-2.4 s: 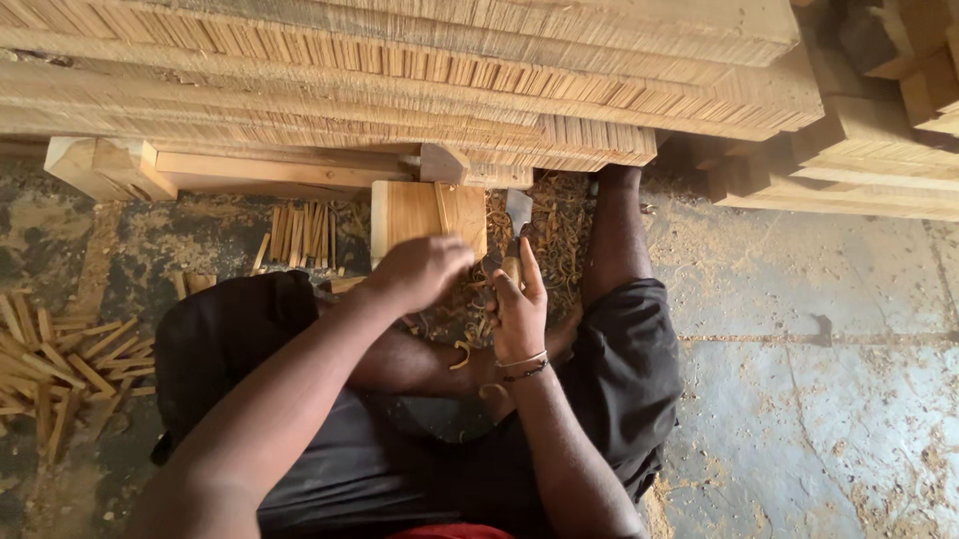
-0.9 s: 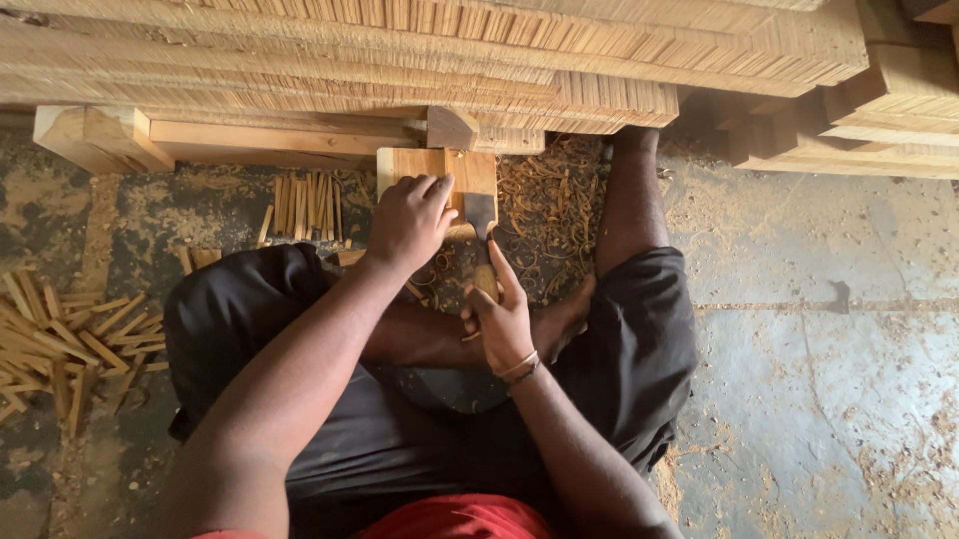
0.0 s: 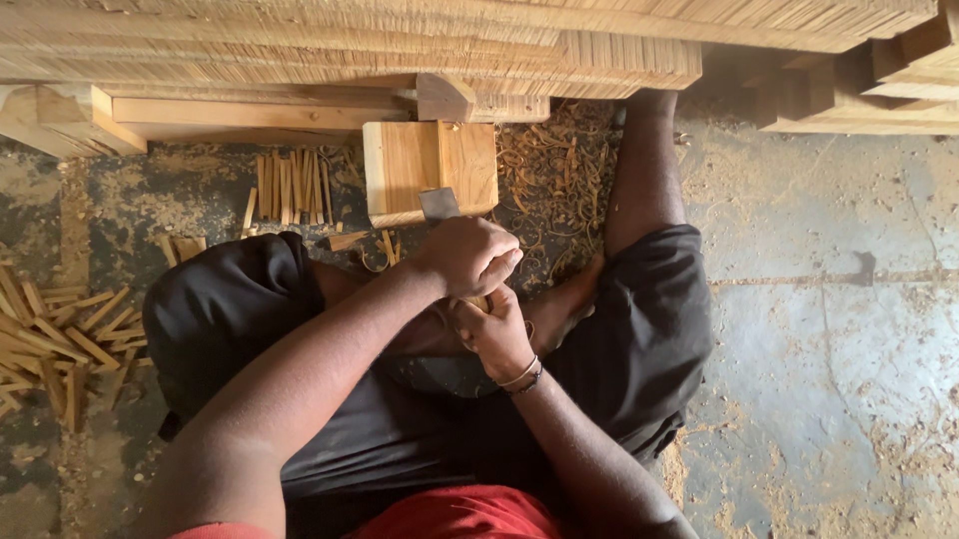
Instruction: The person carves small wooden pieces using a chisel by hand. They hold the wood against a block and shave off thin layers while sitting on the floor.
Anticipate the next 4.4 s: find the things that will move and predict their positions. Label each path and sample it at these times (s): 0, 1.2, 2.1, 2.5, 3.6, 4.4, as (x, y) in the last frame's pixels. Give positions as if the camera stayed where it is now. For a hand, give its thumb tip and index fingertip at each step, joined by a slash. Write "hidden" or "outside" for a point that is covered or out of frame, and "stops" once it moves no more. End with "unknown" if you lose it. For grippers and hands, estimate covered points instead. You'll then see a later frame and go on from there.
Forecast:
wide chisel with wooden handle: (454, 247) (455, 210) (481, 169) (508, 181) (486, 194) (482, 247)
small thin wooden stick: (447, 153) (447, 153) (424, 148) (443, 152) (429, 138) (437, 139)
left hand: (516, 257)/(498, 263) (510, 215)/(504, 220) (431, 165)/(406, 140) (420, 161)/(416, 175) (431, 175)/(420, 158) (490, 211)/(491, 191)
right hand: (457, 304)/(457, 300) (452, 263)/(452, 251) (488, 209)/(498, 162) (509, 218)/(522, 173) (486, 228)/(497, 183) (471, 289)/(488, 235)

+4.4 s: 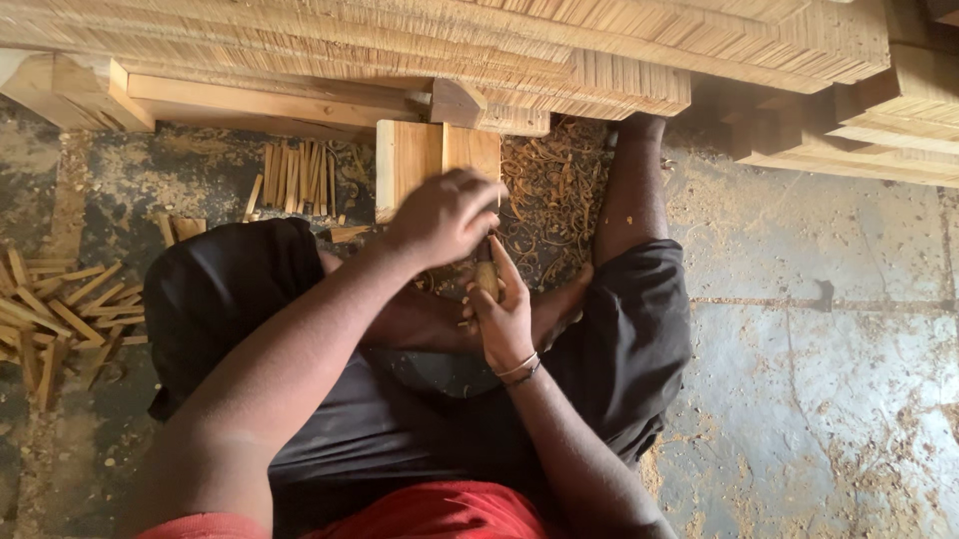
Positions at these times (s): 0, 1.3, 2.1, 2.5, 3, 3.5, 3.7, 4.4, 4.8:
wide chisel with wooden handle: (484, 252) (459, 205) (466, 178) (528, 181) (513, 185) (485, 194) (452, 192) (551, 195) (490, 193)
small thin wooden stick: (447, 151) (447, 151) (447, 151) (447, 151) (448, 140) (468, 141) (457, 149) (432, 167) (438, 166)
left hand: (495, 217)/(497, 198) (509, 219)/(496, 219) (509, 160)/(493, 169) (421, 108)/(420, 114) (435, 136)/(436, 138) (477, 149)/(480, 140) (480, 145)/(483, 136) (408, 163)/(413, 168) (426, 186)/(425, 171)
right hand: (471, 291)/(489, 241) (445, 254)/(447, 247) (452, 210)/(462, 187) (504, 217)/(536, 175) (493, 217)/(523, 176) (462, 224)/(494, 183) (425, 223)/(441, 189) (527, 213)/(555, 185) (477, 225)/(501, 185)

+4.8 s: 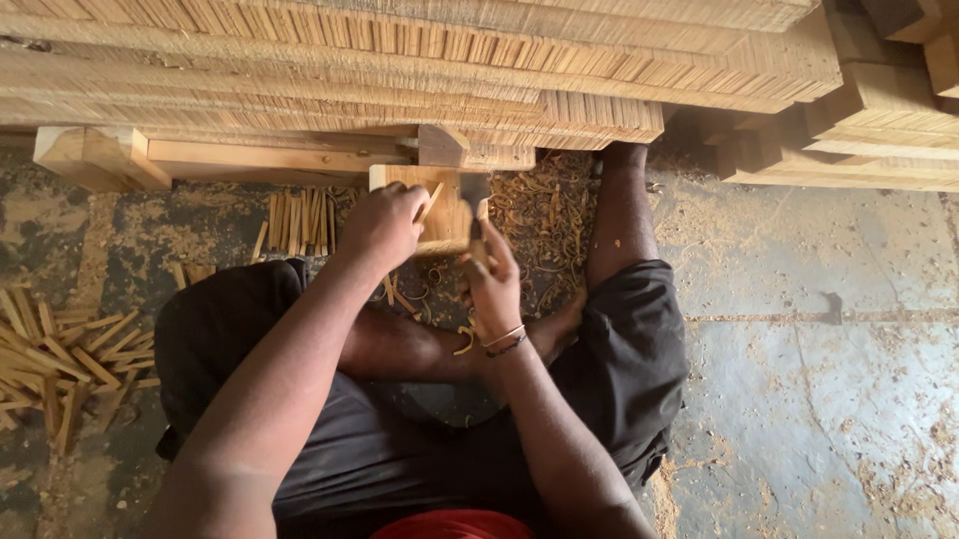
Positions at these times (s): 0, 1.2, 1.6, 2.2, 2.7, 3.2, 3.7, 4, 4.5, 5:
wide chisel with wooden handle: (477, 228) (464, 282) (451, 272) (449, 222) (464, 205) (514, 211) (461, 227) (493, 227) (490, 229) (477, 230)
small thin wooden stick: (427, 207) (437, 185) (437, 185) (437, 185) (445, 183) (454, 181) (463, 179) (460, 175) (427, 187) (430, 190)
left hand: (418, 226)/(416, 212) (502, 291)/(488, 294) (499, 278)/(491, 281) (498, 218)/(491, 225) (446, 152)/(447, 163) (455, 206)/(452, 208) (460, 174)/(467, 170) (458, 180)/(456, 175) (435, 204)/(414, 188) (421, 222)/(420, 212)
right hand: (466, 258)/(487, 220) (460, 328)/(462, 306) (449, 321)/(449, 307) (448, 263)/(448, 249) (464, 237)/(474, 198) (502, 241)/(526, 207) (459, 257)/(470, 221) (478, 253)/(495, 220) (476, 252)/(495, 222) (467, 257)/(483, 226)

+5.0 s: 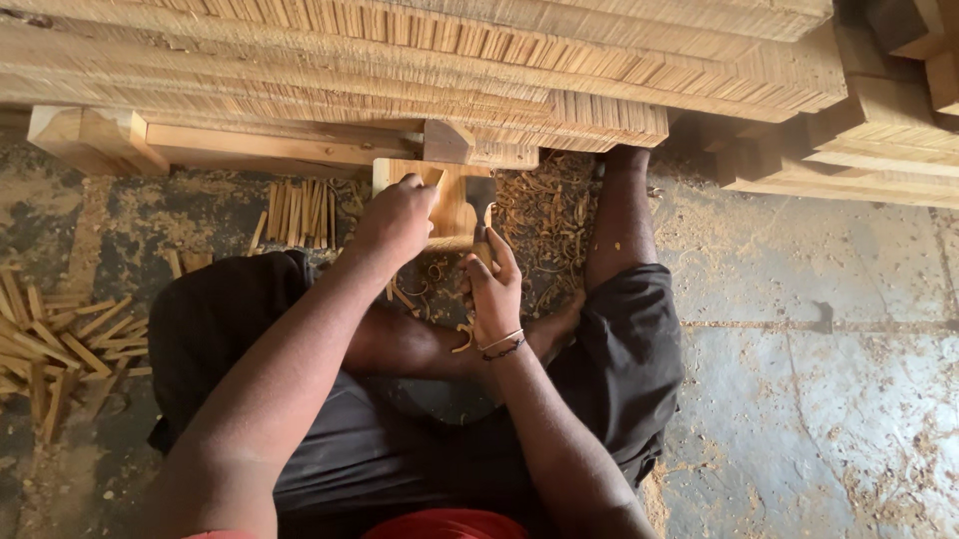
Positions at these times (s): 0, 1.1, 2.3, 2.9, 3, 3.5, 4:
wide chisel with wooden handle: (481, 232) (484, 265) (464, 224) (503, 218) (507, 220) (494, 228) (483, 238)
small thin wooden stick: (435, 190) (441, 184) (441, 184) (441, 184) (434, 181) (399, 166) (437, 185)
left hand: (424, 222)/(424, 212) (486, 228)/(480, 216) (510, 212)/(494, 223) (446, 203)/(426, 192) (447, 209)/(440, 205) (396, 185)/(389, 166) (449, 217)/(437, 203)
right hand: (470, 259)/(486, 228) (470, 298)/(491, 259) (452, 256)/(453, 244) (501, 248)/(511, 209) (505, 250)/(515, 213) (491, 255)/(499, 222) (482, 264)/(491, 231)

